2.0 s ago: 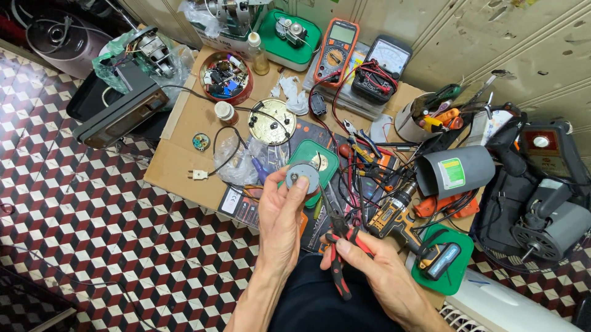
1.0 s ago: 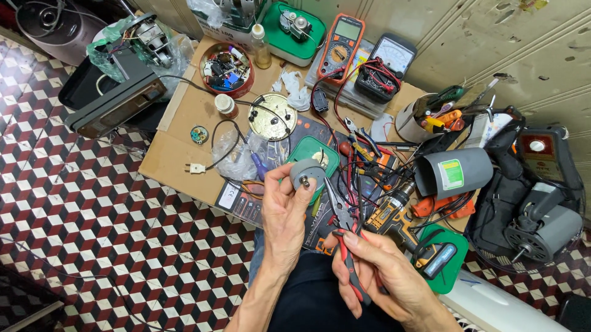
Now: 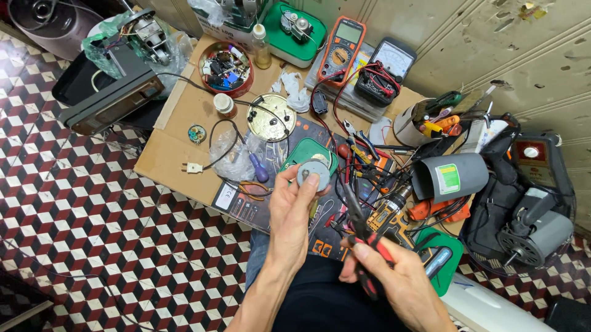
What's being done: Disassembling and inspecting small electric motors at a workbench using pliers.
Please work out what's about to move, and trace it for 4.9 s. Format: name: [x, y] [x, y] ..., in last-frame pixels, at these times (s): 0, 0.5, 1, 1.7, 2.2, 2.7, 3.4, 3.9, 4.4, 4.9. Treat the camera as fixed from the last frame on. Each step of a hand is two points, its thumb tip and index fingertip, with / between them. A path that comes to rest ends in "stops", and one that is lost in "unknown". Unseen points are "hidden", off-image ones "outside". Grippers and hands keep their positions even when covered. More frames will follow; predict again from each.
small round gray motor: [313, 176] [322, 176] [323, 180] [322, 188] [324, 192] [328, 192] [335, 193] [341, 192] stops
red and black long-nose pliers: [361, 232] [390, 215] [385, 206] [373, 226] [373, 229] [377, 227] [380, 228] stops
left hand: [313, 178]/[307, 166] [312, 178]/[322, 170] [323, 182]/[320, 167] [328, 201]/[323, 172] [328, 205]/[324, 174] [328, 206]/[328, 175] [332, 207]/[335, 174] [339, 206]/[342, 175] [342, 201]/[344, 172] [345, 202]/[344, 174]
right hand: [359, 247]/[342, 250] [389, 222]/[366, 225] [375, 217]/[359, 215] [374, 239]/[366, 253] [378, 243]/[372, 261] [380, 242]/[379, 260] [382, 242]/[379, 258] [372, 244]/[382, 268] [368, 238]/[373, 252] [374, 242]/[378, 253]

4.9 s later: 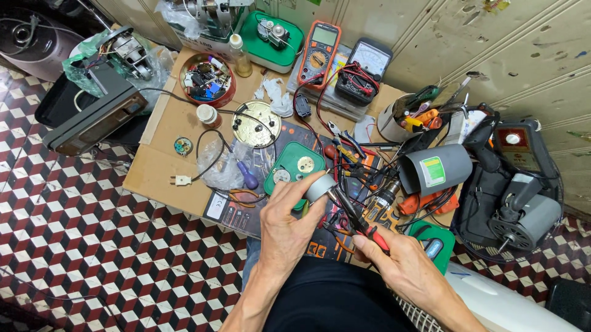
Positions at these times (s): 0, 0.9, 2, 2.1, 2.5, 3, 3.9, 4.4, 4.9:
left hand: [324, 201]/[321, 173] [324, 196]/[318, 173] [317, 208]/[316, 179] stops
right hand: [357, 238]/[363, 249] [369, 248]/[370, 260] [352, 249]/[355, 259] [353, 250]/[351, 249] [351, 245]/[353, 244] [350, 245]/[354, 247] [350, 246]/[352, 243] [350, 244]/[354, 249] [349, 244]/[355, 251]

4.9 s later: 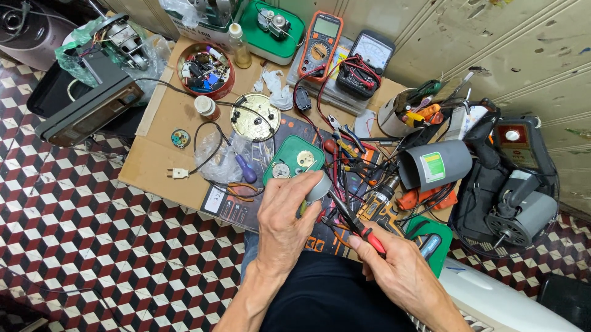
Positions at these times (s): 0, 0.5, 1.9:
red and black long-nose pliers: [358, 227] [358, 227] [387, 209]
right hand: [349, 238]/[355, 245] [349, 238]/[357, 248] [377, 222]/[362, 230]

